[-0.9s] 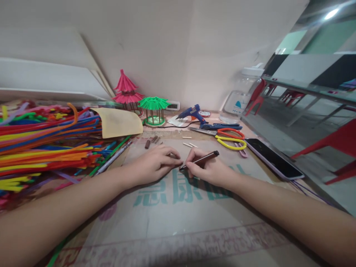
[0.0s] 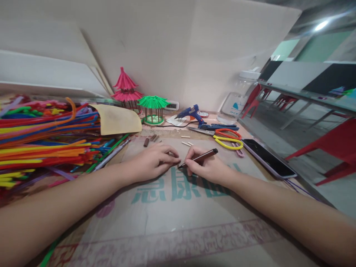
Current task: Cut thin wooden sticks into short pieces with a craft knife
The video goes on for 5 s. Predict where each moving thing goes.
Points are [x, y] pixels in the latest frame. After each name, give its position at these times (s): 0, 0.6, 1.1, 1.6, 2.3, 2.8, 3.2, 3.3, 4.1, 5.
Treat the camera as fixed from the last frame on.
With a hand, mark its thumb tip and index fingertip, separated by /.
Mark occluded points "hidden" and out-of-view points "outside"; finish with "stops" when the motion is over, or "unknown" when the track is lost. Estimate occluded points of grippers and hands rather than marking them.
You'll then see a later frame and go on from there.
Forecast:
brown marker pen: [198, 159] [197, 159] [198, 159] [197, 157] [198, 158] [197, 159] [196, 155] [196, 156] [195, 154] [199, 207]
left hand: [174, 163]/[181, 166] [172, 162]/[180, 165] [170, 161]/[176, 165] [170, 161]/[175, 165] [170, 161]/[176, 165] [169, 161]/[176, 165] [170, 161]/[175, 164] [170, 161]/[176, 163] [176, 168]/[173, 160] [173, 167]/[171, 161]
right hand: [185, 163]/[188, 164] [184, 165]/[187, 165] [185, 165]/[185, 163] [184, 160]/[188, 160] [183, 163]/[189, 162] [184, 164]/[188, 163] [184, 158]/[187, 158] [184, 160]/[186, 160] [186, 158]/[186, 156] [188, 212]/[202, 219]

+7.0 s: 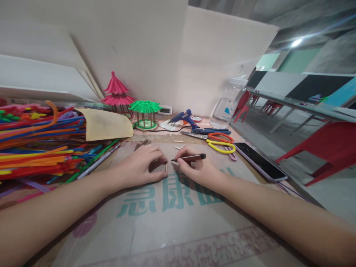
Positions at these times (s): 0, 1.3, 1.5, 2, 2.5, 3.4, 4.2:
left hand: [167, 174]/[164, 166] [166, 173]/[165, 167] [167, 173]/[170, 166] [169, 175]/[174, 167] [169, 175]/[166, 166] [169, 174]/[165, 167] [167, 174]/[163, 169]

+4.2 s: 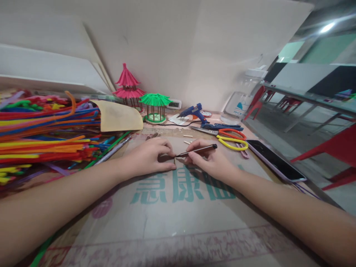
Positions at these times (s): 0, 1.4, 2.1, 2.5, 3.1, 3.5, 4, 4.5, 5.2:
left hand: [176, 166]/[171, 162] [176, 168]/[172, 162] [175, 161]/[173, 166] stops

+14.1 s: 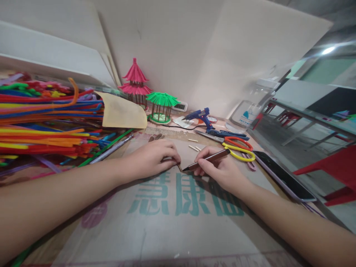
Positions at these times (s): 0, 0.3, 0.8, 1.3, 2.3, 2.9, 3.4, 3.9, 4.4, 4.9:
brown marker pen: [206, 161] [206, 161] [206, 161] [210, 154] [206, 159] stops
left hand: [177, 161]/[179, 166] [177, 162]/[179, 167] [177, 161]/[179, 166] [180, 170]/[174, 156] [180, 171]/[179, 163] [181, 168]/[176, 165] [179, 170]/[175, 172] stops
right hand: [194, 160]/[197, 164] [195, 160]/[197, 163] [194, 161]/[197, 165] [199, 151]/[199, 155] [197, 158]/[194, 160] [194, 160]/[192, 160] [195, 156]/[193, 157] [194, 157]/[193, 158] [193, 160]/[193, 161] [193, 156]/[192, 158]

